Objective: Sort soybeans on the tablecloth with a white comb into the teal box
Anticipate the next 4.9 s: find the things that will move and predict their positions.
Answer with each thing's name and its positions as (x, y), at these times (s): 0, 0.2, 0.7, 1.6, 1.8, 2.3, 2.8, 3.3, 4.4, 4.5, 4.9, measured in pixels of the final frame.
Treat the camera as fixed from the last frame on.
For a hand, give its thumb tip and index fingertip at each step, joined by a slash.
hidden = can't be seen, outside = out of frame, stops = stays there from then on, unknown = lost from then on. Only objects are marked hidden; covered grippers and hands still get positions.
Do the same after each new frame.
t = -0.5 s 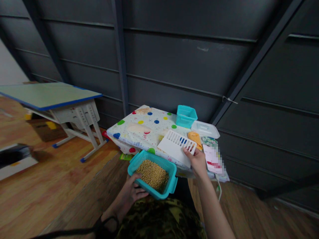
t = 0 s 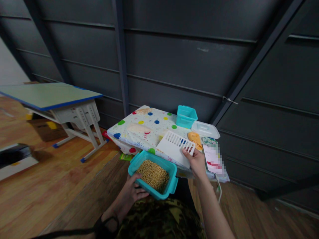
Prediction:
teal box with soybeans: (153, 175) (153, 175) (153, 174) (152, 175) (152, 174) (152, 175) (153, 174) (152, 175) (146, 174) (146, 175) (143, 172)
white slotted plastic comb: (175, 148) (175, 148) (185, 144) (184, 146) (183, 146) (180, 148) (178, 150) (183, 135) (174, 126) (173, 127) (168, 126)
left hand: (141, 175)/(140, 173) (142, 175)/(140, 174) (142, 175)/(141, 174) (141, 175)/(139, 173) (141, 174)/(139, 172) (141, 174)/(140, 174) (141, 174)/(140, 173) (141, 174)/(140, 173) (136, 174)/(133, 175) (136, 174)/(133, 174) (133, 172)/(130, 173)
right hand: (183, 149)/(182, 150) (183, 149)/(182, 150) (191, 145)/(191, 145) (191, 146)/(191, 147) (189, 147)/(189, 148) (186, 149)/(186, 150) (185, 152)/(184, 153) (188, 137)/(188, 138) (178, 126)/(178, 129) (177, 126)/(177, 128) (172, 127)/(172, 129)

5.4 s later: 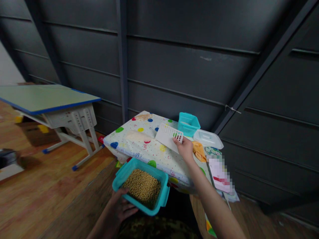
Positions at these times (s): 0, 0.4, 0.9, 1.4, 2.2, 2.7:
white slotted plastic comb: (169, 137) (169, 142) (169, 135) (170, 134) (166, 142) (165, 143)
right hand: (174, 138)/(174, 140) (175, 142)/(175, 145) (174, 137)/(175, 141) (175, 137)/(176, 142) (173, 144)/(174, 149) (172, 146)/(172, 150)

